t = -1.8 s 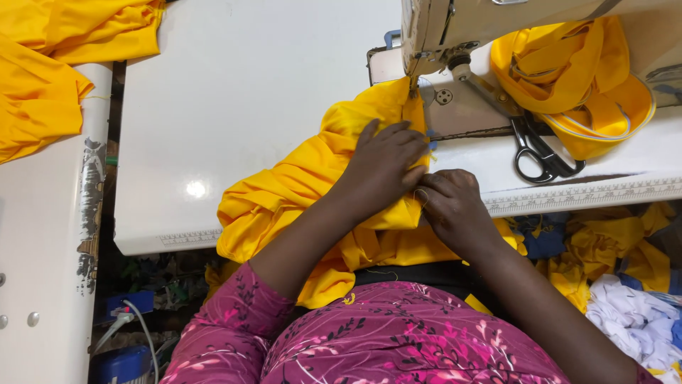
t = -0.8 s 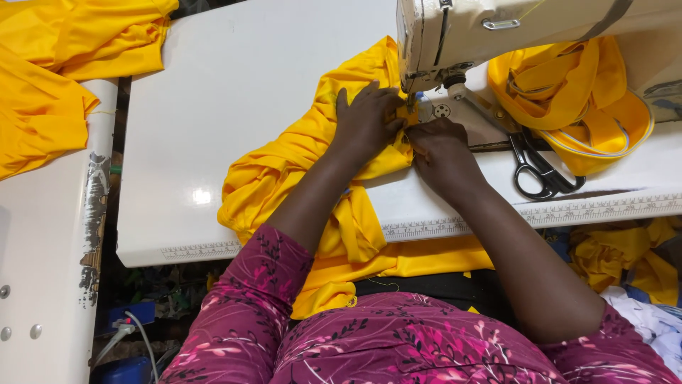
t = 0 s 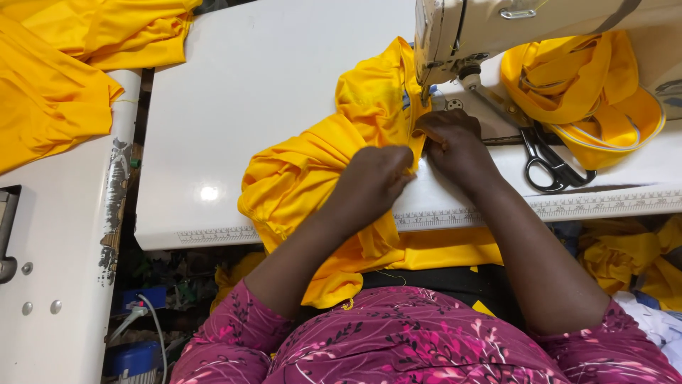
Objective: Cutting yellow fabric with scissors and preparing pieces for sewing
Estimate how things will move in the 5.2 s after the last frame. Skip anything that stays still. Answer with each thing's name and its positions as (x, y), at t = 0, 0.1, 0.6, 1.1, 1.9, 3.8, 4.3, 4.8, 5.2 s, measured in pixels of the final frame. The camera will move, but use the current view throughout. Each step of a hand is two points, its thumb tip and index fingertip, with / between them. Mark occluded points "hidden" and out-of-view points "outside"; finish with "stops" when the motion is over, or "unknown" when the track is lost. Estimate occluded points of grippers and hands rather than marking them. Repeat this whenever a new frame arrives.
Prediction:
yellow garment: (325, 165) (330, 171) (335, 169) (334, 172) (339, 160) (303, 146) (268, 162) (267, 199) (265, 212)
black-handled scissors: (530, 137) (530, 137) (530, 137) (530, 137) (530, 137) (530, 137) (530, 137) (514, 173) (419, 256)
left hand: (410, 180)/(412, 165) (414, 193)/(414, 189) (419, 199)/(414, 197) (422, 196)/(418, 197) (423, 157)/(423, 156) (369, 106)/(368, 101) (328, 136)/(325, 131) (326, 184)/(321, 179) (319, 194)/(316, 193)
right hand: (433, 141)/(415, 128) (433, 140)/(418, 137) (480, 250)/(472, 244) (436, 183)/(426, 182) (443, 153)/(433, 152) unknown

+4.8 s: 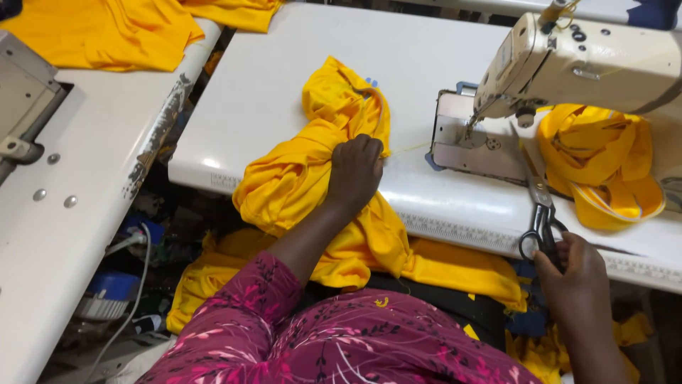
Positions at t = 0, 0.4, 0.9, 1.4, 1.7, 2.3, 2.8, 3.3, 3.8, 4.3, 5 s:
yellow garment: (311, 165) (305, 177) (222, 174) (231, 260) (195, 276) (220, 263) stops
yellow garment with blue trim: (458, 269) (458, 269) (458, 269) (458, 269) (458, 269) (397, 261) (402, 277) (397, 273) (398, 272) (405, 270) (416, 255)
black-handled scissors: (541, 203) (438, 253) (476, 213) (502, 202) (516, 196) (542, 185) stops
left hand: (378, 163)/(377, 157) (373, 168)/(372, 165) (272, 155)/(266, 144) (209, 210)/(208, 204) (115, 253)/(105, 253) (355, 263)/(362, 229) (371, 286)/(364, 262) (468, 129)/(481, 110) (469, 153)/(454, 121) (452, 118)/(452, 99) (441, 217)/(435, 212)
right hand: (536, 254)/(560, 237) (468, 295)/(446, 295) (482, 259)/(477, 265) (464, 258)/(469, 256) (459, 251)/(461, 247) (404, 305)/(404, 295) (402, 282)/(392, 268) (421, 280)/(423, 288) (426, 261)/(425, 269) (445, 242)/(441, 236) (439, 223)/(464, 182)

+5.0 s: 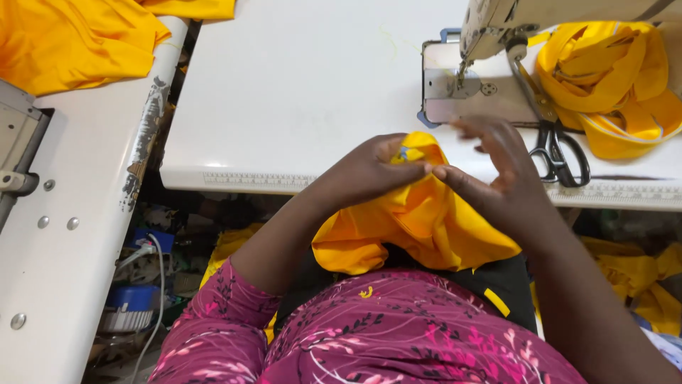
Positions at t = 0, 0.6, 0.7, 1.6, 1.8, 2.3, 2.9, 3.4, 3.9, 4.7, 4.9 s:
yellow garment with blue trim: (421, 219) (419, 225) (419, 224) (408, 228) (405, 225) (404, 232) (395, 232) (403, 238) (384, 238) (382, 245) (380, 247)
black-handled scissors: (546, 119) (545, 120) (545, 127) (449, 241) (460, 231) (463, 223) (485, 195) (557, 138) (488, 207) (455, 224) (440, 218)
left hand: (433, 170)/(427, 167) (399, 174)/(406, 171) (395, 180)/(405, 170) (396, 195)/(402, 178) (381, 180)/(390, 176) (385, 188)/(398, 186) (332, 205)/(329, 232) (347, 226)/(333, 207) (315, 189)/(309, 205) (326, 201)/(316, 208) (316, 201)/(305, 210)
right hand: (432, 177)/(453, 127) (551, 171)/(550, 152) (553, 184)/(553, 161) (471, 297)/(471, 298) (464, 288)/(473, 290) (459, 284)/(492, 277) (485, 249)/(484, 249) (553, 186)/(578, 203) (488, 264)/(521, 264) (469, 281)/(498, 255) (460, 271)/(483, 239)

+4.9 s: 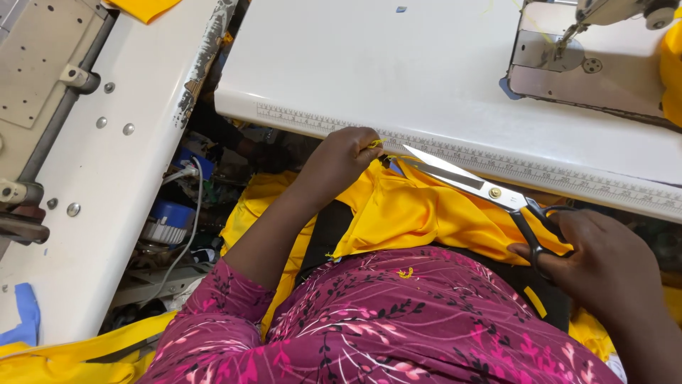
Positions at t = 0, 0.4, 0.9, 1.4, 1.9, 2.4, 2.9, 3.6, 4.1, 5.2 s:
yellow garment with blue trim: (432, 213) (429, 213) (427, 215) (426, 211) (426, 206) (422, 209) (430, 205) (446, 201) (492, 180) (472, 172)
black-handled scissors: (504, 197) (499, 198) (484, 181) (475, 169) (480, 169) (467, 186) (519, 177) outside stops
left hand: (379, 151)/(366, 157) (386, 158)/(377, 164) (381, 158)/(371, 160) (383, 155)/(371, 159) (383, 159)/(346, 182) (361, 159)/(358, 168) (357, 135)/(334, 125) (404, 181)/(377, 177) (460, 162)/(460, 148) (376, 17)/(373, 24)
right hand: (518, 255)/(552, 228) (518, 252)/(545, 221) (532, 232)/(543, 207) (532, 211)/(540, 194) (501, 215)/(526, 203) (509, 230)/(517, 202) (518, 225)/(549, 236) (504, 197)/(499, 178) (543, 139)/(530, 152) (637, 211)/(668, 194)

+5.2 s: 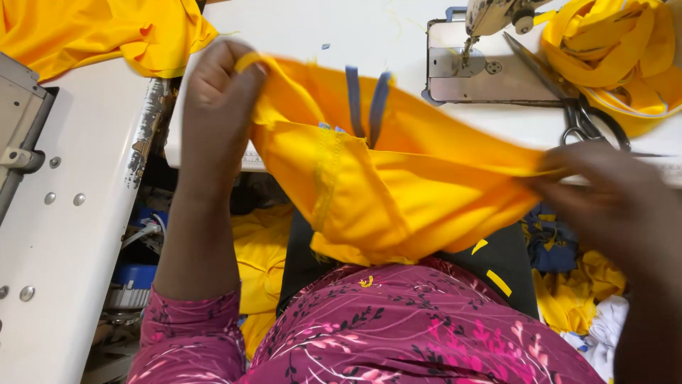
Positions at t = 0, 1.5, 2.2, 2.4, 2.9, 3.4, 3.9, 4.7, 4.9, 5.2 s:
yellow garment with blue trim: (389, 181) (405, 214) (321, 156) (361, 136) (385, 169) (365, 160) (359, 157) stops
black-handled scissors: (570, 99) (570, 99) (570, 99) (570, 99) (570, 99) (570, 99) (570, 101) (518, 178) (516, 181) (519, 184)
left hand: (260, 73)/(258, 79) (350, 193)/(354, 172) (185, 36)/(178, 28) (298, 42)/(300, 37) (394, 80)/(387, 81) (447, 138)/(420, 125) (448, 148)/(412, 110) (450, 157)/(412, 117) stops
right hand: (539, 187)/(558, 168) (492, 196)/(493, 186) (479, 188)/(466, 185) (487, 148)/(476, 142) (461, 155)/(457, 148) (459, 149)/(458, 140) (585, 151)/(595, 129) (519, 228)/(568, 235) (520, 229)/(565, 239) (519, 238)/(559, 243)

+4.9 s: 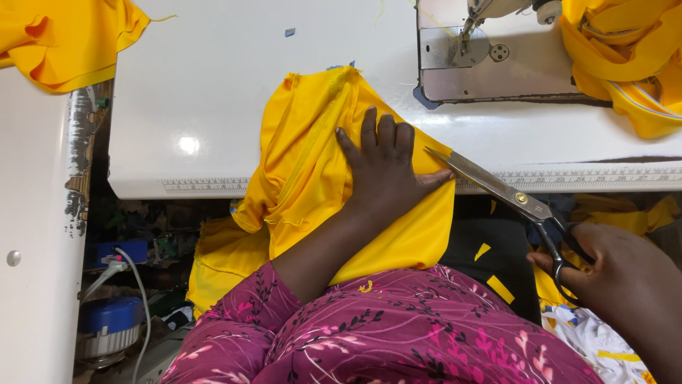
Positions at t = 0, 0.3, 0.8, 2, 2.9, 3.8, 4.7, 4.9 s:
yellow garment with blue trim: (341, 181) (339, 182) (341, 182) (365, 200) (583, 329) (446, 382) (435, 200) (434, 209)
black-handled scissors: (527, 204) (532, 209) (517, 190) (593, 111) stops
coiled yellow fabric strip: (626, 55) (626, 55) (626, 55) (626, 55) (626, 55) (626, 55) outside outside
left hand: (451, 175)/(402, 132) (451, 173)/(401, 132) (452, 174)/(401, 133) (345, 191)/(336, 194) outside unknown
right hand: (531, 258)/(582, 269) (530, 269)/(575, 272) (525, 243)/(570, 248) (445, 216)/(416, 233) outside outside outside (616, 139)/(621, 132)

